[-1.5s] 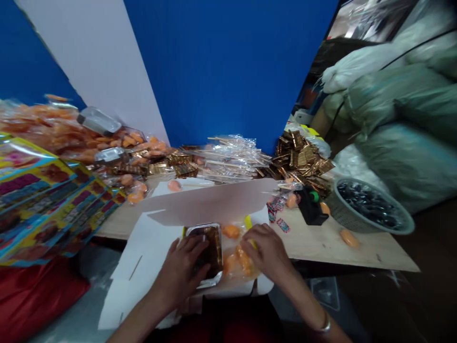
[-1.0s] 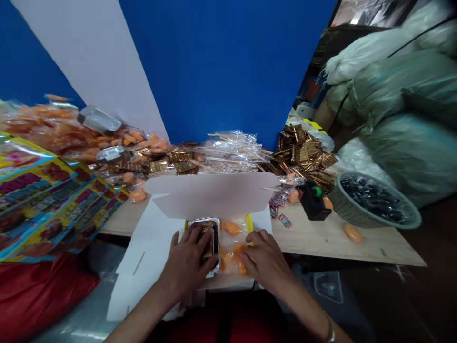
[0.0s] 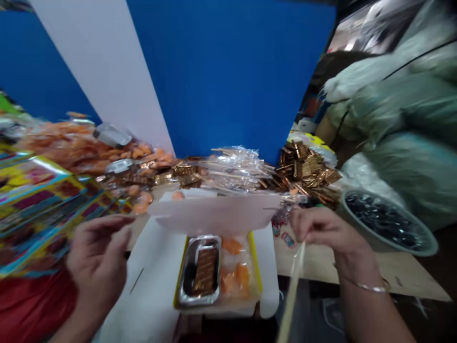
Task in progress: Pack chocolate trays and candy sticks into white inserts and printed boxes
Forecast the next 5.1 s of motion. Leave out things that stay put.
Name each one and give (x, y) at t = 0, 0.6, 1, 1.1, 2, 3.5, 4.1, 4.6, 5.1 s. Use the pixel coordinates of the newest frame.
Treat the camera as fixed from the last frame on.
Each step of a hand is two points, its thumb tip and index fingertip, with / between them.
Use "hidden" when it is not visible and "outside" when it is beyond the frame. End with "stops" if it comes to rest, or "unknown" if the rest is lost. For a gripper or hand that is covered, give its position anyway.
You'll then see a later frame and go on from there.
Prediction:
yellow printed candy box: (216, 257) (220, 263) (220, 262) (222, 271) (209, 271) (225, 290) (221, 285) outside outside
foil tray with chocolate: (201, 271) (200, 273) (205, 271) (203, 275) (206, 284) hidden hidden hidden hidden
clear-wrapped wooden sticks: (293, 291) (227, 282) (237, 271) (236, 274) (215, 306) hidden hidden hidden hidden
left hand: (136, 241)/(138, 239) (209, 279)/(215, 280) (220, 277)/(231, 269) (223, 277)/(234, 265) (176, 248)/(169, 230) (180, 322)/(194, 272) (173, 323)/(181, 274) outside/(222, 339) outside/(219, 306)
right hand: (292, 232)/(290, 237) (265, 229)/(270, 219) (258, 246)/(251, 235) (254, 262)/(250, 248) (233, 266)/(242, 246) (265, 295)/(249, 260) (251, 308)/(249, 274) unknown

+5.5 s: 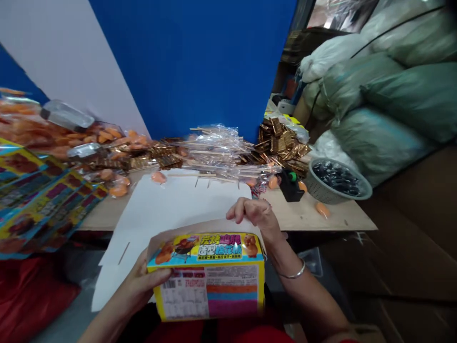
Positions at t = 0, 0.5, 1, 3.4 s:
yellow printed candy box: (208, 272) (208, 275) (199, 222) (213, 207)
left hand: (171, 273)/(183, 243) (174, 273)/(181, 245) (178, 232)/(177, 210) (196, 225)/(205, 206)
right hand: (251, 214)/(247, 232) (247, 202)/(240, 219) (231, 226)/(229, 217) (297, 194)/(297, 201)

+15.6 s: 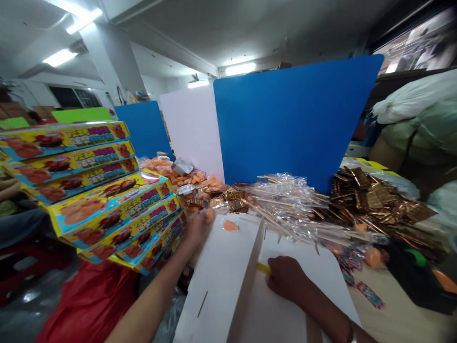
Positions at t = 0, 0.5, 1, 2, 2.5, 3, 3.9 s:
yellow printed box with white interior: (253, 286) (256, 286) (241, 282) (243, 278) (249, 289) (249, 283) (254, 284)
wrapped orange candy: (209, 215) (205, 225) (261, 331) (268, 305) (271, 297) (273, 304) (268, 297)
wrapped orange candy: hidden (212, 216) (282, 310) (263, 283) (287, 270) (320, 243) (320, 243)
left hand: (211, 217)/(208, 218) (209, 216)/(209, 213) (267, 315)/(262, 294) (274, 317)/(271, 293) (281, 308)/(276, 290) (282, 316)/(281, 273) (286, 268)/(285, 266)
right hand: (276, 277)/(272, 274) (275, 278)/(272, 275) (280, 267)/(279, 266) (286, 266)/(283, 254) (305, 254)/(292, 257) (286, 263)/(285, 259) (291, 271)/(282, 254)

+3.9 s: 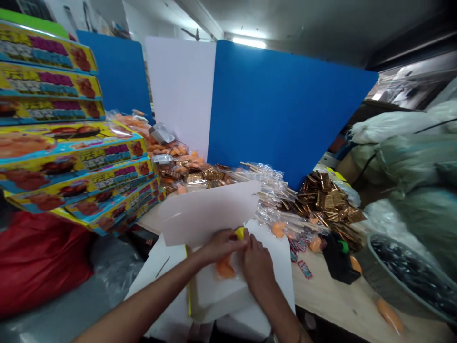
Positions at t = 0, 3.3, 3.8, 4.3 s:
wrapped orange drumstick candy: hidden (199, 150) (194, 158) (243, 254)
left hand: (247, 244)/(246, 243) (197, 155)/(194, 154) (197, 153)/(195, 158) (240, 277)/(257, 277)
right hand: (250, 248)/(246, 234) (259, 258)/(258, 262) (263, 256)/(258, 258) (263, 255)/(259, 254)

